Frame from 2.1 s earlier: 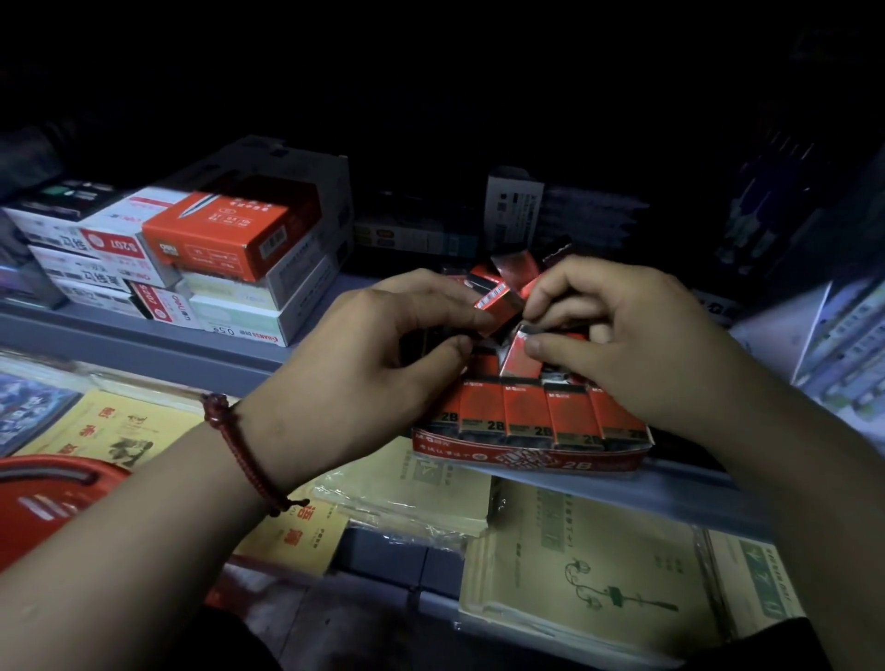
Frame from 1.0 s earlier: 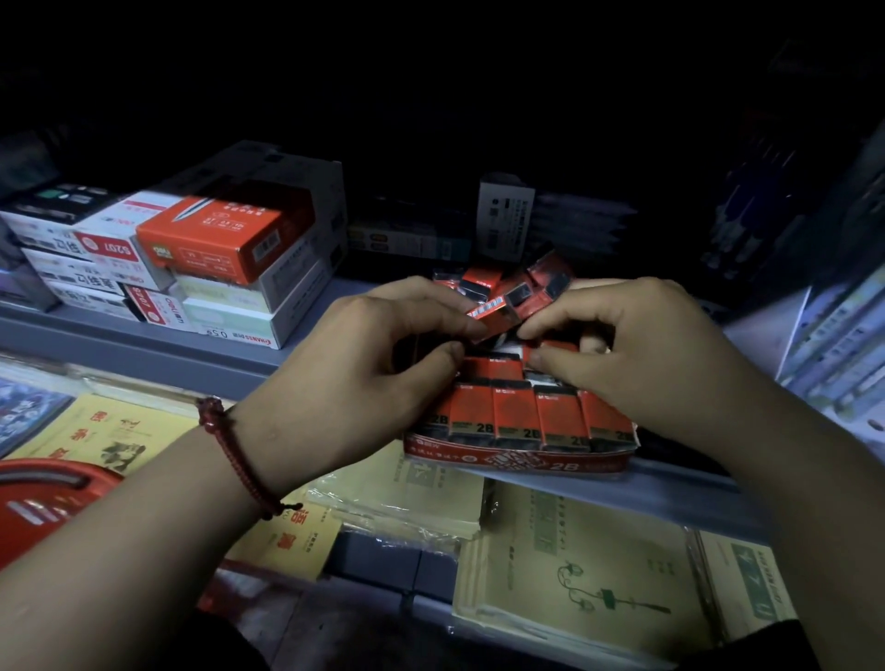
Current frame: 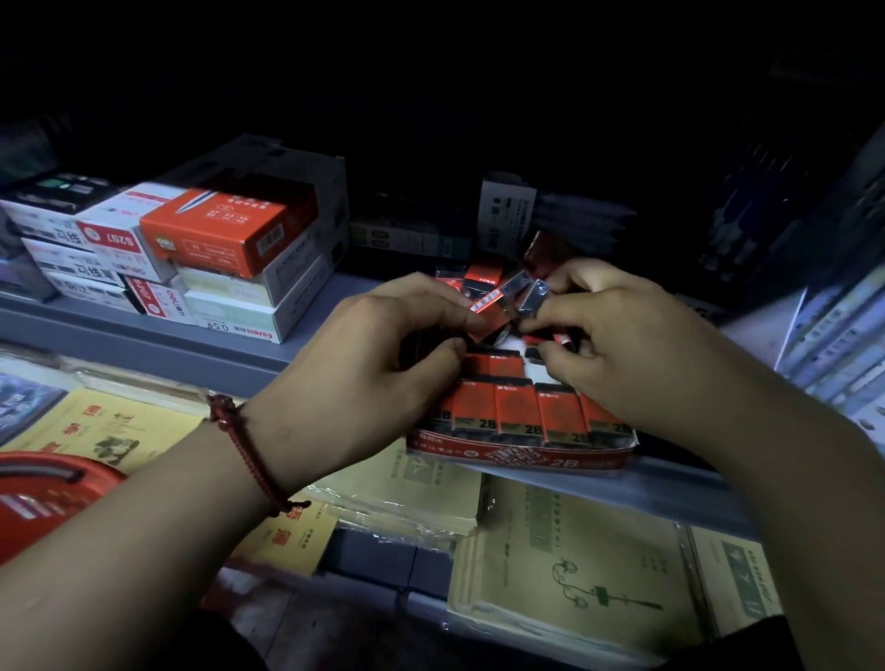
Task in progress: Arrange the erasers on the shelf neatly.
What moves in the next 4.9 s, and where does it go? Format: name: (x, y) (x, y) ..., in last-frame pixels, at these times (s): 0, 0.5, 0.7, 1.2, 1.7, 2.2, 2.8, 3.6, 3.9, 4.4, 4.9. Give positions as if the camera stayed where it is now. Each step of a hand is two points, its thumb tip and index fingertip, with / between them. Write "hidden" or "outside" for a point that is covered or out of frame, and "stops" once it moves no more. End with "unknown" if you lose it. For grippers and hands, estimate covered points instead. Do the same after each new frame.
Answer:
red and black 2B eraser: (491, 313) (492, 312) (492, 312) (496, 321) (513, 322) (512, 321) (520, 328) (519, 327) (521, 328) (518, 328) (522, 346)
red and black 2B eraser: hidden hidden hidden hidden hidden hidden hidden (616, 335) (591, 342) (584, 365) (587, 372)
left hand: (455, 341)/(487, 330) (454, 341)/(488, 328) (454, 342)/(488, 327) (454, 342)/(480, 337) (482, 334)/(498, 336) (486, 325)/(498, 333) (494, 334)/(505, 342) (493, 333)/(507, 339) (494, 335)/(509, 339) (490, 337)/(506, 341) (506, 355)/(520, 331)
right hand: (537, 340)/(512, 330) (565, 338)/(536, 358) (564, 341)/(542, 363) (566, 347)/(537, 350) (603, 318)/(574, 306) (603, 314)/(577, 310) (556, 351)/(561, 369) (614, 309)/(617, 326) (591, 313)/(618, 340) (574, 347)/(608, 374) (575, 363)/(597, 369)

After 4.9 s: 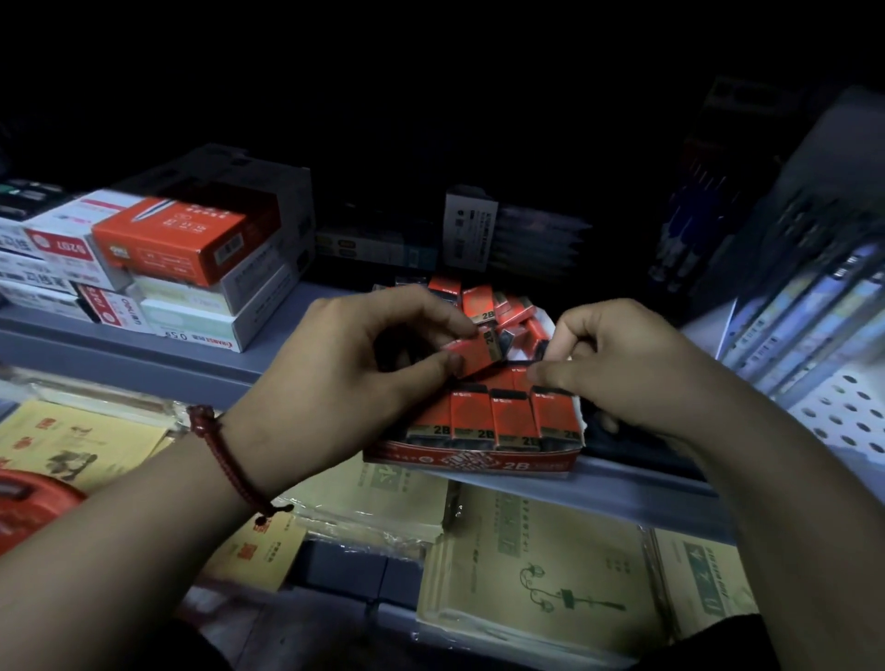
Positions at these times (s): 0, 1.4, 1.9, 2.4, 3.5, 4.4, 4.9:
red cardboard display box of 2B erasers: (474, 392) (349, 388) (361, 386) (412, 375) (495, 386) stops
red and black 2B eraser: (474, 353) (354, 371) (354, 371) (354, 371) (354, 371) (486, 362) (473, 363)
red and black 2B eraser: (532, 378) (458, 368) (458, 368) (458, 368) (458, 368) (458, 368) hidden
left hand: (460, 362)/(473, 339) (270, 352)/(276, 352) (278, 342)/(288, 362) (326, 319)/(332, 349) (420, 304)/(422, 266) (460, 350)/(468, 339) (460, 338)/(464, 323)
right hand: (532, 369)/(552, 374) (542, 355)/(559, 353) (506, 308)/(528, 327) (514, 313)/(524, 299) (524, 303)/(497, 236) (541, 284)/(529, 291) (481, 358)/(468, 339)

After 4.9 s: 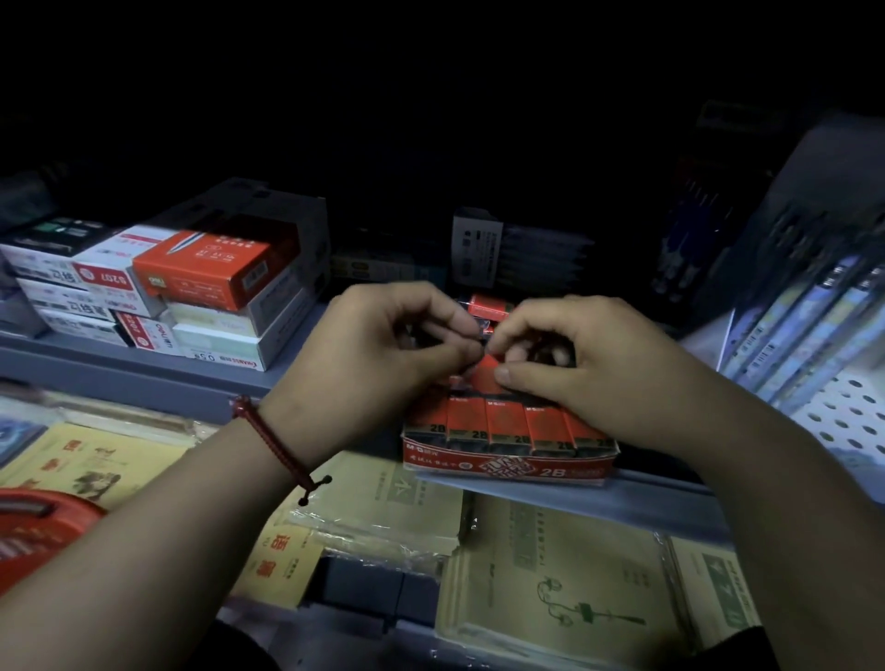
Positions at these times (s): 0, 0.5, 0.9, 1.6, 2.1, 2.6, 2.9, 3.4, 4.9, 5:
red and black 2B eraser: (484, 376) (455, 358) (436, 373) (439, 375) (439, 378) (439, 374) (434, 376) (426, 381) stops
left hand: (471, 353)/(474, 338) (372, 326)/(394, 332) (404, 348)/(426, 341) (407, 359)/(422, 381) (388, 364)/(429, 379) (388, 372)/(439, 345) (398, 358)/(432, 351) (396, 356)/(442, 351) (420, 319)/(412, 284) (435, 316)/(422, 288)
right hand: (491, 371)/(479, 353) (460, 346)/(476, 341) (442, 353)/(438, 360) (442, 361)/(444, 354) (453, 370)/(450, 351) (455, 358)/(449, 348) (450, 365)/(437, 356) (464, 354)/(445, 363) (483, 398)/(484, 386) (488, 400)/(485, 392)

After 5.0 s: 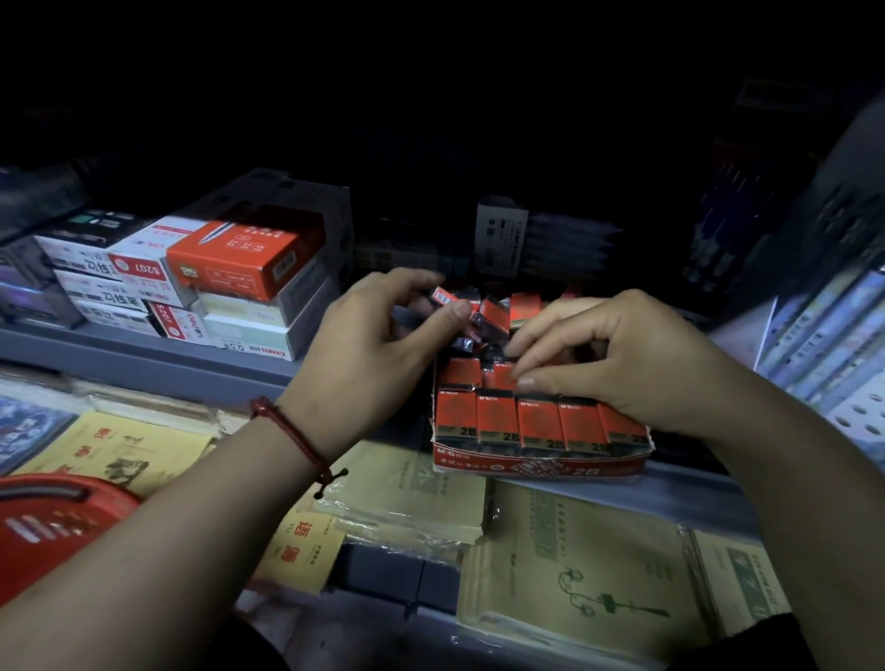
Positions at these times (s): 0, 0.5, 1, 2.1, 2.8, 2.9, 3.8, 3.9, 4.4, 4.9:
red and black 2B eraser: (452, 304) (459, 295) (506, 327) (536, 378) (525, 380) stops
red and black 2B eraser: hidden hidden hidden (465, 310) (465, 310) (465, 310) (464, 289) (497, 336) (491, 366) (491, 366)
left hand: (465, 305)/(450, 277) (438, 299)/(435, 265) (475, 330)/(475, 293) (476, 364)/(494, 388) (452, 355)/(434, 349) (436, 339)/(435, 333) (461, 307)/(467, 265) (485, 354)/(499, 310) (482, 271)/(503, 256) (448, 287)/(487, 281)
right hand: (519, 390)/(515, 382) (519, 369)/(508, 367) (518, 352)/(508, 300) (540, 364)/(544, 372) (596, 338)/(581, 345) (597, 340)/(587, 337) (583, 336)/(573, 334) (582, 338)/(573, 334) (581, 333)/(570, 328) (587, 328)/(572, 331)

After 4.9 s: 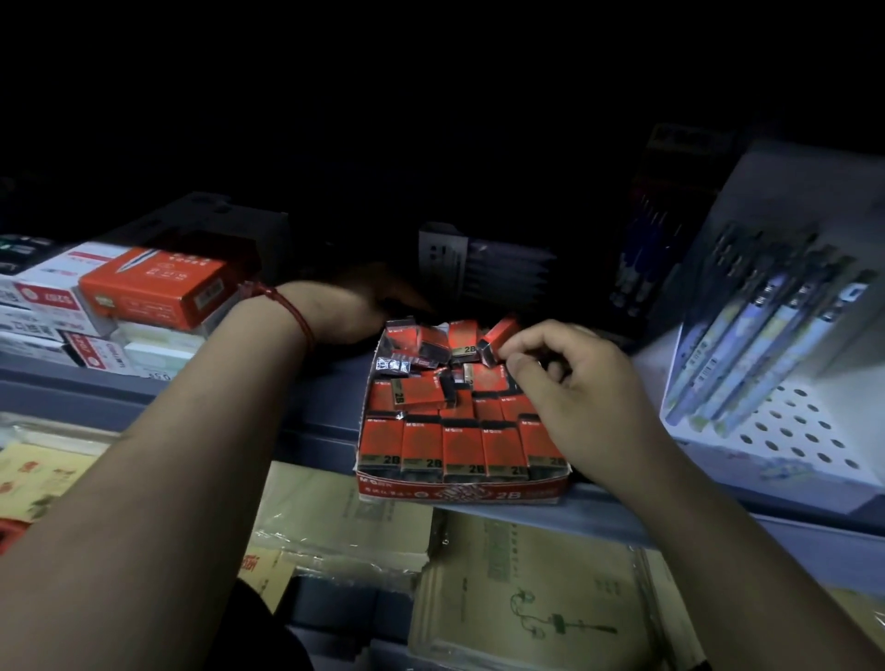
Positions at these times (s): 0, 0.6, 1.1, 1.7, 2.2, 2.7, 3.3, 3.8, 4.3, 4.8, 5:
red and black 2B eraser: (423, 390) (423, 390) (423, 390) (424, 389) (422, 387) (408, 369) (378, 387) (381, 394) stops
red and black 2B eraser: hidden hidden (427, 349) (464, 347) (463, 349) (461, 353) (419, 398) stops
left hand: (390, 311)/(430, 304) (380, 301)/(385, 280) (409, 378)/(425, 322) (403, 378)/(414, 348) (428, 407)/(434, 369) (420, 387)/(410, 367) (402, 394)/(388, 376) (418, 417)/(399, 393) (378, 408)/(387, 403) (378, 411)/(378, 416) (393, 415)/(394, 402)
right hand: (516, 353)/(501, 355) (519, 356)/(504, 361) (458, 341)/(458, 316) (473, 342)/(469, 336) (473, 343)/(457, 296) (468, 349)/(457, 323) (424, 391)/(421, 368) (425, 388)/(417, 371) (426, 389)/(419, 378) stops

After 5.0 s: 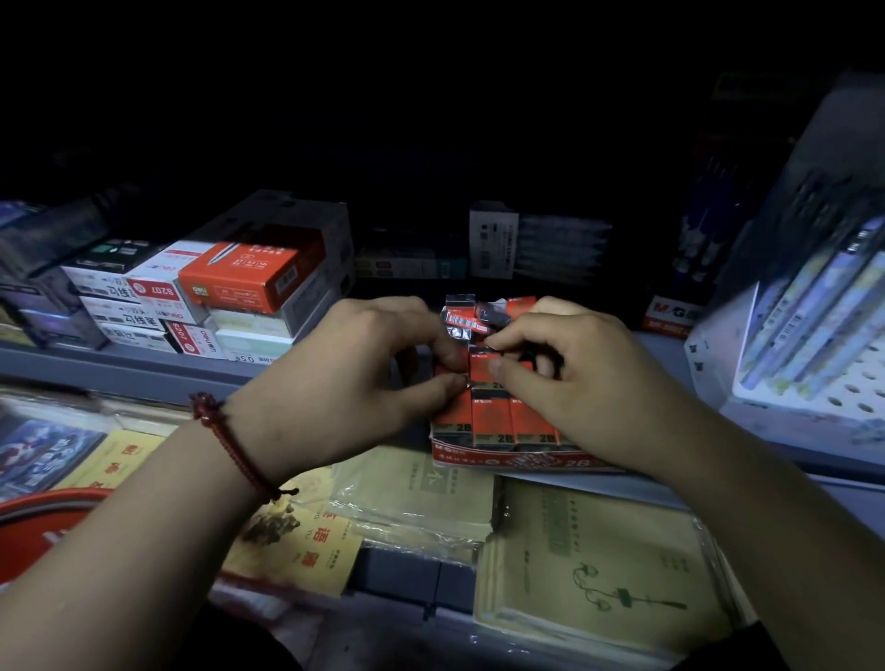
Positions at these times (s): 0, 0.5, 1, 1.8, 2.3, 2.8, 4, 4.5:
red and black 2B eraser: hidden hidden hidden hidden (548, 332) (550, 330) (552, 355) (549, 364)
left hand: (461, 384)/(461, 373) (458, 406)/(472, 382) (455, 475)/(472, 380) (492, 485)/(502, 349) (491, 460)/(492, 350) (509, 430)/(484, 354) (490, 334)/(491, 336) (494, 333)/(500, 291)
right hand: (490, 362)/(485, 352) (492, 361)/(484, 350) (508, 351)/(482, 351) (540, 340)/(484, 341) (624, 306)/(575, 295) (554, 321)/(551, 283) (547, 342)/(555, 332) (541, 355)/(565, 372)

